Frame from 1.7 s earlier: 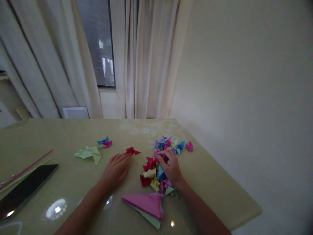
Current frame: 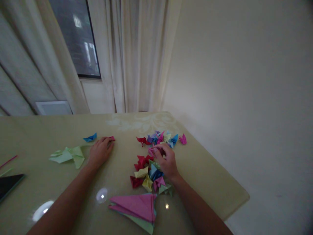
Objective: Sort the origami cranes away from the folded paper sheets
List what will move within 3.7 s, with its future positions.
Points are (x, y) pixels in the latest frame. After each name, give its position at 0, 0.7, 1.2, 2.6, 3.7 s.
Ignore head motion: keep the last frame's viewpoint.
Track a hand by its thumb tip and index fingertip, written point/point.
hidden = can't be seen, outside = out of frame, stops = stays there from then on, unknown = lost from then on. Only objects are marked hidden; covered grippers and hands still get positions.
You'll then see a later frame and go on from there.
pink origami crane: (112, 139) (156, 151) (154, 153) stops
blue origami crane: (90, 138) (90, 138) (94, 136) (162, 124) hidden
large light green origami crane: (70, 155) (70, 155) (70, 155) (70, 155) (87, 157)
left hand: (112, 143)/(113, 141) (136, 144)/(138, 135) (98, 142)/(98, 143) (127, 140)/(121, 149) (96, 152)/(93, 149)
right hand: (155, 148)/(153, 149) (160, 149)/(157, 146) (163, 151)/(157, 146) (164, 124)/(163, 124) (163, 164)/(160, 162)

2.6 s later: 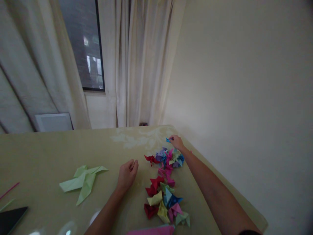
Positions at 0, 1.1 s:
large light green origami crane: (84, 180) (96, 182)
left hand: (137, 161)/(130, 170) (102, 173)/(99, 170)
right hand: (169, 140)/(168, 140) (181, 191)/(177, 188)

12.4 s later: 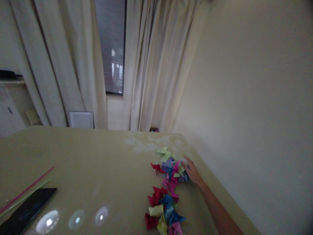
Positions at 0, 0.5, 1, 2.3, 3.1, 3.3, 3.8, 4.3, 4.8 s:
red origami crane: (156, 168) (151, 167) (127, 182) hidden hidden hidden hidden hidden hidden
large light green origami crane: (165, 154) (159, 151) (137, 164) (112, 176) (113, 179) (113, 179) (113, 173) (115, 174) (111, 174)
pile of colorful origami cranes: (166, 196) (166, 189) (153, 194) (155, 169) (144, 176) (150, 176) (146, 175) (144, 172) (140, 185)
stack of folded paper sheets: hidden hidden hidden (140, 200) (164, 207) (155, 195) (139, 185) (144, 182) (139, 188)
right hand: (182, 162)/(182, 156) (162, 154)/(160, 150) (144, 168)/(140, 166) (152, 177)/(156, 159) (168, 190)/(167, 175) (161, 224)/(164, 188) (149, 193)/(155, 169) (149, 148)/(152, 143) (130, 161)/(127, 165)

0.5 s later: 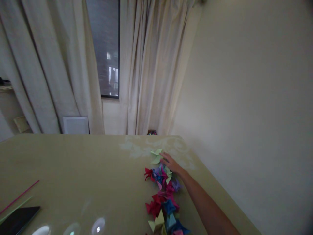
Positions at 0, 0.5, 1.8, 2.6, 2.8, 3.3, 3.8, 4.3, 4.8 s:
red origami crane: (149, 174) (123, 193) hidden hidden hidden hidden hidden hidden hidden
large light green origami crane: (157, 156) (134, 173) (105, 188) (105, 191) (105, 191) (107, 184) (109, 185) (105, 185) (103, 187)
pile of colorful origami cranes: (165, 198) (152, 205) (153, 176) (141, 185) (148, 184) (144, 183) (142, 180) (137, 195) (139, 199)
stack of folded paper sheets: hidden hidden (136, 214) (163, 221) (154, 207) (136, 195) (141, 192) (135, 199) (136, 221)
right hand: (160, 159)/(158, 154) (141, 177)/(137, 174) (150, 186)/(154, 165) (167, 201)/(166, 183) outside/(164, 198) (147, 204)/(153, 177) (146, 153)/(149, 147) (125, 169)/(122, 174) (167, 164)/(170, 159)

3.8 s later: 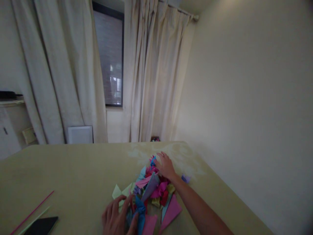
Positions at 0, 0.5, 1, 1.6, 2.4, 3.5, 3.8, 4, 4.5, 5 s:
large light green origami crane: (121, 193) (116, 194) (116, 196) (113, 208) (106, 209) (113, 209) (125, 201) (124, 198) (125, 193) (116, 193)
pile of colorful origami cranes: (152, 187) (148, 204) (151, 209) (145, 207) (146, 206) (145, 197) (146, 188) (144, 186) (146, 190) (143, 192)
stack of folded paper sheets: (153, 200) (148, 208) (152, 231) outside outside (156, 222) (157, 220) (154, 225) (162, 218) (154, 223)
left hand: (131, 212)/(130, 195) (131, 211)/(128, 189) (131, 215)/(129, 193) outside (140, 220)/(134, 191) outside/(137, 214) outside/(152, 204) outside/(147, 204) (137, 215)/(125, 197) (131, 207)/(124, 188)
right hand: (154, 159)/(156, 154) (136, 176)/(133, 181) (176, 170)/(178, 165) (148, 178)/(147, 174) outside/(146, 204) (164, 191)/(172, 177) (151, 220)/(155, 189) (148, 228)/(148, 196) (164, 198)/(161, 188) (158, 179)/(161, 168)

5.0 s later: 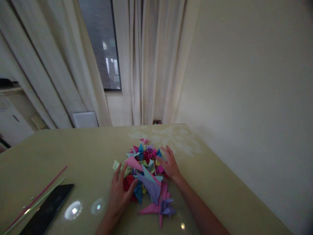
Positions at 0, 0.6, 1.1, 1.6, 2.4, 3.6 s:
large light green origami crane: (118, 167) (89, 188) (76, 196) (76, 196) (82, 175) (143, 176)
pile of colorful origami cranes: (144, 166) (135, 176) (145, 179) (143, 177) (138, 173) (145, 170)
stack of folded paper sheets: (153, 188) (162, 197) (170, 206) (159, 189) (153, 179) (157, 175)
left hand: (134, 177)/(127, 163) (139, 179)/(125, 163) (127, 173)/(123, 166) (127, 176)/(122, 165) (104, 172)/(93, 168) (136, 176)/(124, 163)
right hand: (157, 156)/(160, 148) (129, 173)/(127, 170) (168, 220)/(166, 179) (156, 215)/(154, 175) (152, 194)/(154, 169) (158, 175)/(159, 162)

